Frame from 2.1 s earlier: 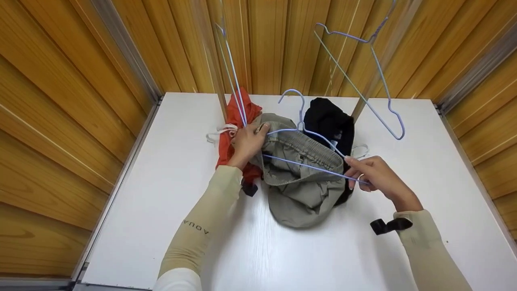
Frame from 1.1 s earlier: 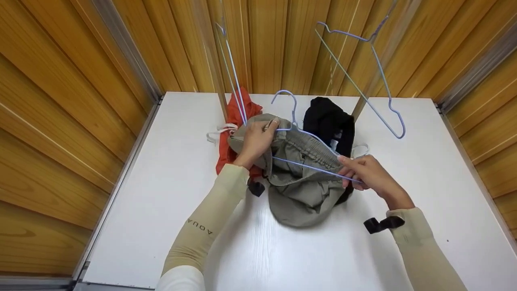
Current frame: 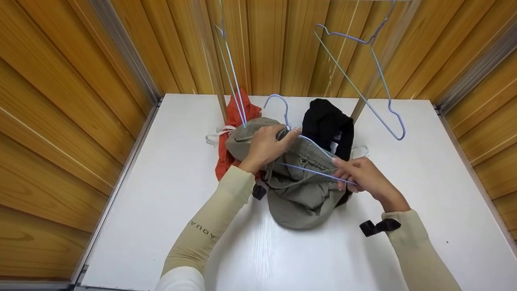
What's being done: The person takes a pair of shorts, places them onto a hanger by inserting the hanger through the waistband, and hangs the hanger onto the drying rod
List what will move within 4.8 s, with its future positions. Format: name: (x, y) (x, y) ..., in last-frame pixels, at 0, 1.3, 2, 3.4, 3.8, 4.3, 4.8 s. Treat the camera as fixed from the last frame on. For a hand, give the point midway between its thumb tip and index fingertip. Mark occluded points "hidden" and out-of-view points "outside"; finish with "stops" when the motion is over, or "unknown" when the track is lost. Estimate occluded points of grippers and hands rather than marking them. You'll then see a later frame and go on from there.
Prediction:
gray-green shorts: (296, 175) (295, 176) (296, 176) (305, 175) (309, 173) stops
left hand: (295, 140) (288, 134) (288, 133) (284, 131) (285, 132) (288, 135) (291, 138)
right hand: (339, 172) (350, 164) (343, 166) (368, 164) (371, 158) (377, 154) (367, 149)

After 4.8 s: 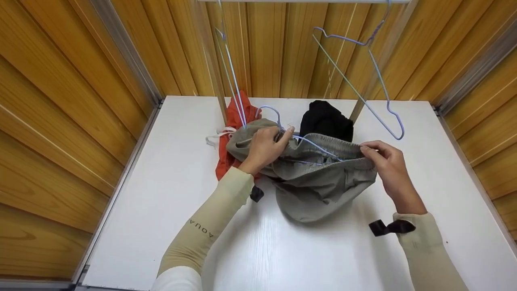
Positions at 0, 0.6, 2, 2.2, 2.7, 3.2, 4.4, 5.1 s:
gray-green shorts: (309, 172) (302, 172) (296, 172) (296, 173) (296, 173) (303, 170) (311, 170) (320, 172)
blue wire hanger: (291, 140) (292, 141) (294, 142) (294, 143) (295, 143) (301, 138) (316, 132) (323, 133)
left hand: (289, 139) (292, 142) (295, 141) (295, 141) (295, 142) (289, 139) (278, 131) (272, 129)
right hand: (365, 150) (345, 148) (328, 161) (329, 162) (331, 161) (343, 157) (361, 154) (369, 157)

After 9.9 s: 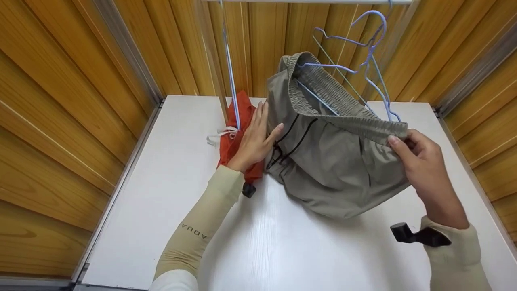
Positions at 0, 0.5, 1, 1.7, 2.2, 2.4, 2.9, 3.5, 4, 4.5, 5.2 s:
gray-green shorts: (332, 143) (342, 150) (348, 157) (339, 155) (342, 159) (340, 159) (336, 160) (331, 162) (329, 162) stops
blue wire hanger: (362, 75) (364, 78) (364, 78) (352, 74) (354, 75) (350, 77) (341, 79) (336, 81) stops
left hand: (279, 117) (289, 141) (305, 171) (316, 201) (331, 225) (333, 228) (337, 232) (336, 230) (342, 232) (367, 243) (384, 224)
right hand: (393, 141) (395, 140) (395, 141) (380, 131) (381, 131) (376, 131) (367, 133) (360, 137) (357, 140) (353, 151) (354, 158)

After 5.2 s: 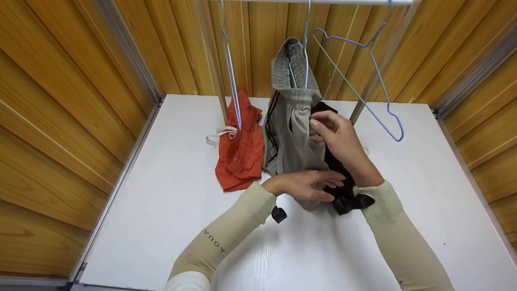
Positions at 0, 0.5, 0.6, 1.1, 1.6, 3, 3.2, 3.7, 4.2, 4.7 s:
black shorts: (337, 164) (337, 164) (337, 164) (337, 164) (337, 164) (337, 164) (337, 164) (338, 149) stops
left hand: (343, 191) (343, 178) (343, 176) (342, 164) (332, 153) (331, 155) (332, 158) (332, 161) (333, 165) (333, 168)
right hand: (315, 122) (313, 124) (313, 125) (321, 127) (337, 131) (354, 167) (354, 168) (354, 170) (345, 174) (346, 168)

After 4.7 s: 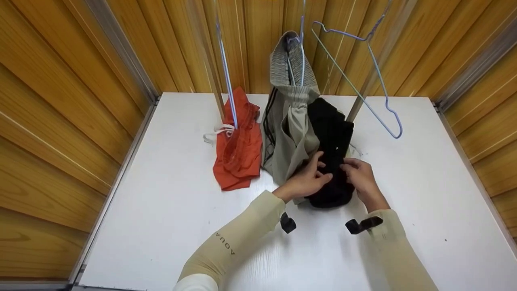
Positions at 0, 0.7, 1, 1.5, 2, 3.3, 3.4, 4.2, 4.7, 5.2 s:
black shorts: (331, 153) (332, 154) (332, 153) (333, 153) (332, 155) (338, 166) (339, 165) (337, 174) (326, 182) (314, 190)
left hand: (332, 166) (326, 166) (326, 166) (327, 162) (332, 165) (335, 174) (332, 174) (296, 178) (287, 178) (275, 172)
right hand: (345, 165) (339, 160) (339, 161) (341, 164) (352, 162) (375, 153) (379, 151) (380, 158) (360, 168) (355, 176)

